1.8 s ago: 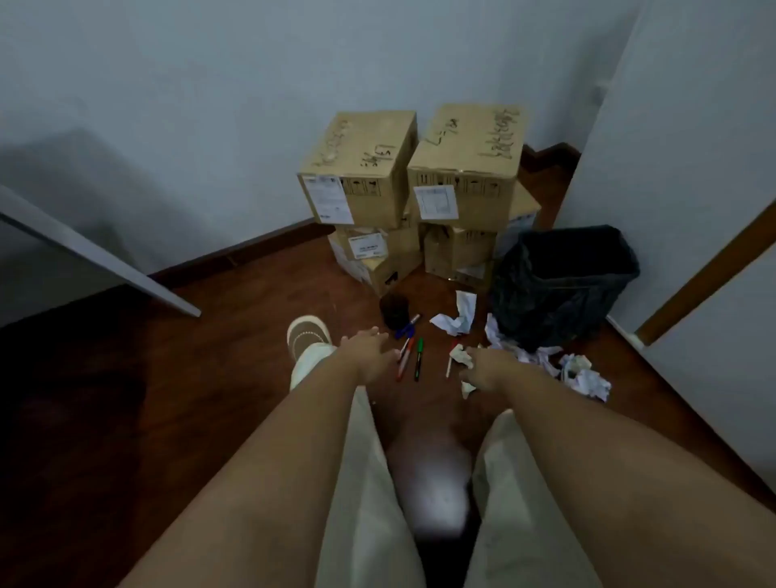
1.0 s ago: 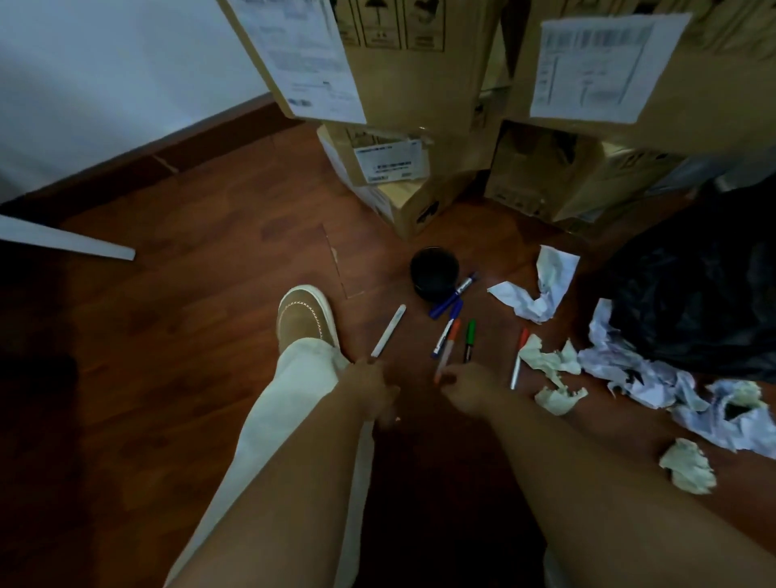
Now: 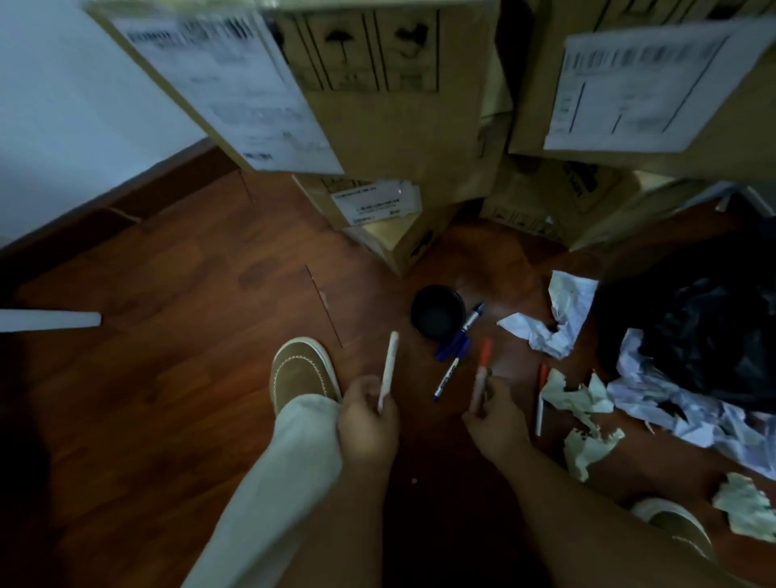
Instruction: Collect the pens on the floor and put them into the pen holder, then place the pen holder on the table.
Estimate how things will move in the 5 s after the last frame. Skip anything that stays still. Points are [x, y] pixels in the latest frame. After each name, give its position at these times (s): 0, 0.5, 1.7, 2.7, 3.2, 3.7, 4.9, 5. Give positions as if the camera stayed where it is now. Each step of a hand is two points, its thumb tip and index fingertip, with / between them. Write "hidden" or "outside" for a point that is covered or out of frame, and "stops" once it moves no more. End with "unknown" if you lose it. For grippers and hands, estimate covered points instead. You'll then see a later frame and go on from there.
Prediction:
white pen: [388, 369] [421, 319] [439, 300] stops
orange-capped marker: [480, 376] [501, 314] [456, 301] stops
green-capped marker: [483, 388] [483, 388] [500, 401] [471, 313] [442, 300] stops
slim white pen with blue cap: [451, 370] [451, 370] [436, 395] [398, 335] [416, 316] [416, 316] hidden hidden
thick blue marker: [461, 331] [461, 331] [461, 331] [461, 331] [461, 331] [461, 331] [413, 318] [429, 316]
slim white pen with red cap: [541, 399] [541, 399] [541, 399] [541, 399] hidden hidden [461, 299] [460, 297]
left hand: [387, 396]/[385, 386] [407, 317]/[411, 314] [419, 415]/[421, 410] [417, 341]/[414, 343] [428, 333]/[404, 312] [460, 397]/[458, 354] [398, 329]/[389, 331] [418, 324]/[412, 320]
right hand: [468, 416]/[480, 389] [470, 317]/[472, 313] [497, 407]/[520, 369] [461, 316]/[472, 317] [530, 354]/[529, 350] [523, 389]/[520, 385] [470, 313]/[469, 296] [476, 311]/[475, 299]

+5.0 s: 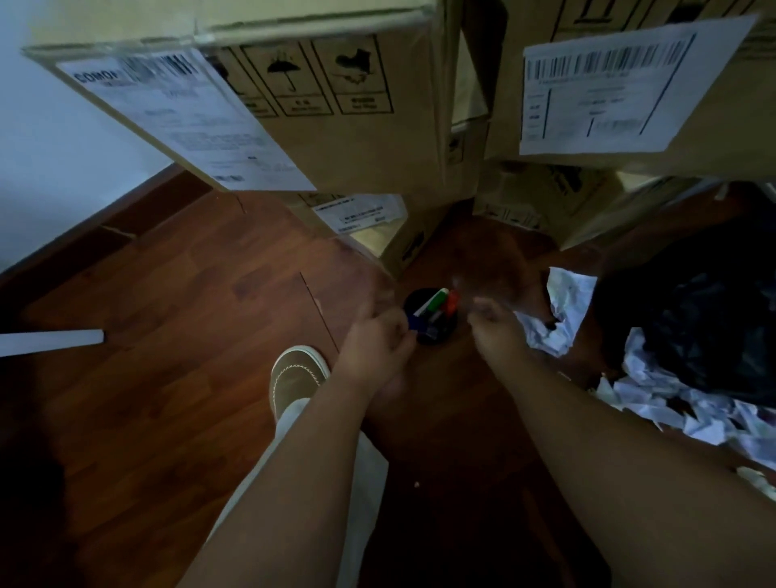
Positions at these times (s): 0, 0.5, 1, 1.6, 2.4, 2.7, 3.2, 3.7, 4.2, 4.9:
black mesh pen holder: [430, 316] [436, 327] [528, 438] hidden hidden hidden hidden hidden hidden hidden
orange-capped marker: [449, 307] [456, 309] [684, 450] hidden hidden hidden hidden hidden hidden hidden
green-capped marker: [434, 304] [437, 307] [540, 377] hidden hidden hidden hidden hidden hidden hidden
slim white pen with blue cap: hidden [412, 320] [474, 374] hidden hidden hidden hidden hidden hidden hidden
thick blue marker: [420, 325] [443, 329] [602, 432] hidden hidden hidden hidden hidden hidden hidden
slim white pen with red cap: [452, 302] [456, 302] [603, 354] hidden hidden hidden hidden hidden hidden hidden
left hand: [409, 334]/[403, 330] [404, 369]/[412, 361] [489, 461]/[473, 396] unknown
right hand: [469, 316]/[468, 303] [466, 300]/[457, 313] [615, 424]/[562, 360] unknown

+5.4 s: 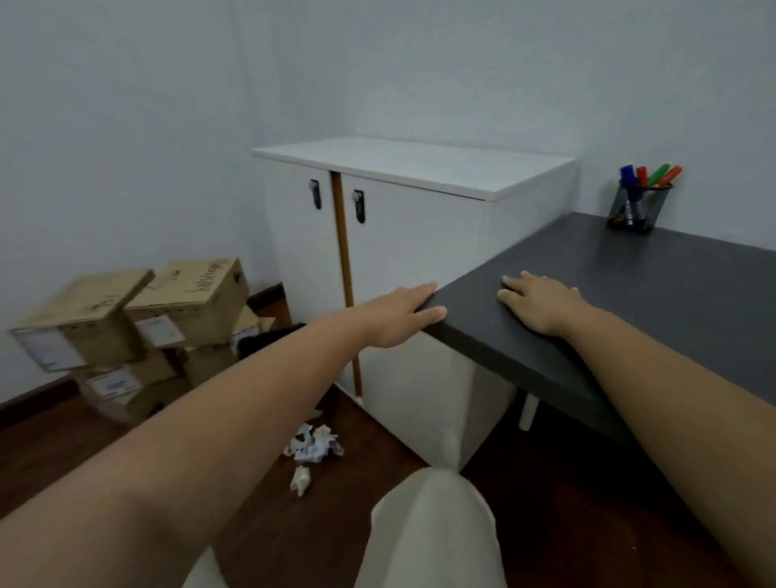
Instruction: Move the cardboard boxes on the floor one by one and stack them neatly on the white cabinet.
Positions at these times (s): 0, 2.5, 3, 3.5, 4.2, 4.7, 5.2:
cardboard box marked 48/57: [190, 302] [190, 302] [190, 302] [190, 302] [204, 310] [202, 312] [165, 195]
left hand: [444, 312]/[432, 285] [242, 455]/[251, 448] unknown
right hand: [501, 289]/[503, 276] [279, 459]/[282, 460] unknown

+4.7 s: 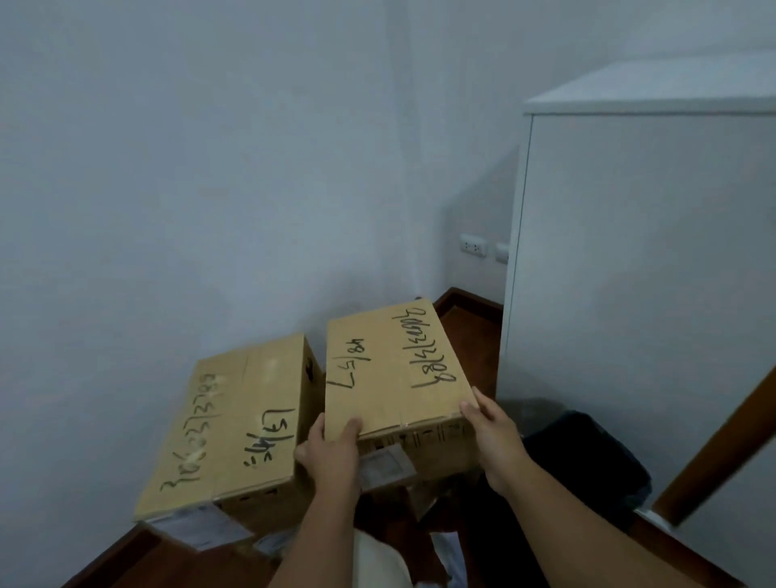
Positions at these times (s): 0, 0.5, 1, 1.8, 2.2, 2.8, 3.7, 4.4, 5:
cardboard box marked 48/57: [394, 388] [374, 213] outside outside outside outside stops
cardboard box marked 54/57: [230, 443] [230, 443] [230, 443] [230, 443] [230, 443] [230, 443] [255, 431] [321, 140] hidden
left hand: [358, 413]/[327, 414] [308, 238]/[257, 221] outside outside outside [443, 183]/[435, 156] [188, 455]/[151, 465] [228, 188]/[132, 150] unknown
right hand: [463, 399]/[467, 383] [483, 231]/[500, 194] outside outside outside [689, 127]/[738, 30] [276, 429]/[283, 408] [405, 199]/[436, 149] unknown

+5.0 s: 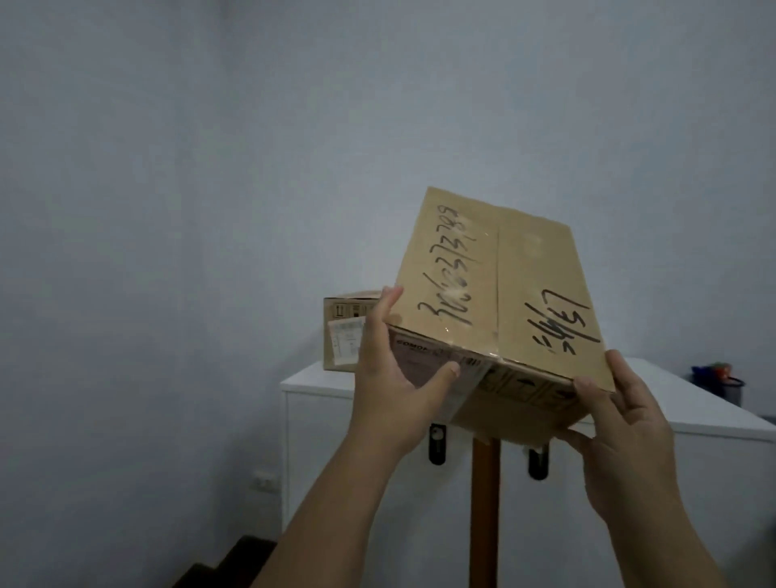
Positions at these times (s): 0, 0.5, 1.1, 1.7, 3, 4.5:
cardboard box marked 54/57: [497, 315] [533, 362] [493, 339] [491, 337] hidden hidden
cardboard box marked 35/57: hidden hidden hidden hidden outside [402, 313]
left hand: [459, 366]/[405, 284] [484, 356]/[471, 306] [460, 333]/[447, 290] [450, 353]/[435, 303] outside [359, 429]/[286, 389]
right hand: [583, 377]/[611, 344] [579, 358]/[572, 322] [545, 347]/[536, 299] [521, 371]/[523, 318] outside [507, 413]/[516, 364]

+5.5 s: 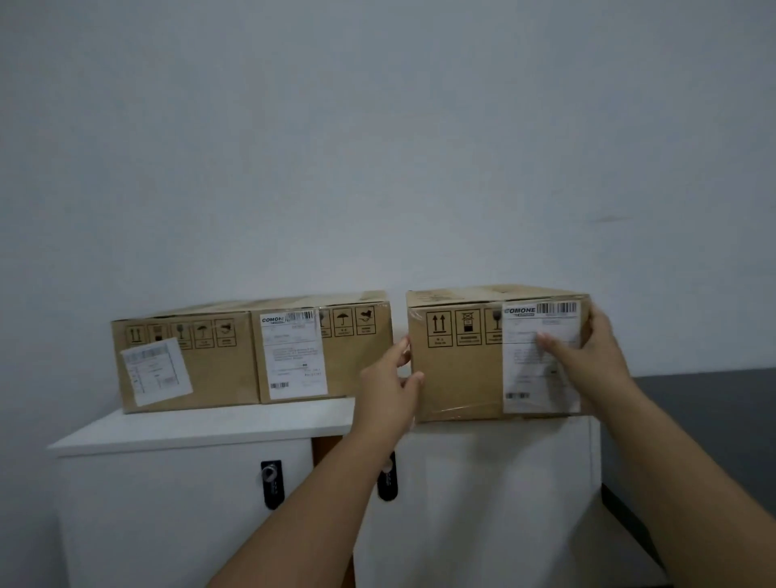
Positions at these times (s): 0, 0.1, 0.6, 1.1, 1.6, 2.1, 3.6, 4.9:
cardboard box marked 35/57: [500, 354] [487, 346] [461, 332] [447, 349] stops
plain-topped cardboard box with small label: hidden hidden hidden hidden outside outside outside [449, 247]
left hand: [420, 372]/[410, 331] [411, 369]/[410, 343] [396, 356]/[390, 359] [370, 382]/[367, 382] outside outside outside [369, 268]/[342, 209]
right hand: [533, 338]/[565, 305] [521, 346]/[544, 323] [509, 357]/[526, 331] [503, 358]/[513, 337] outside outside outside [500, 199]/[532, 170]

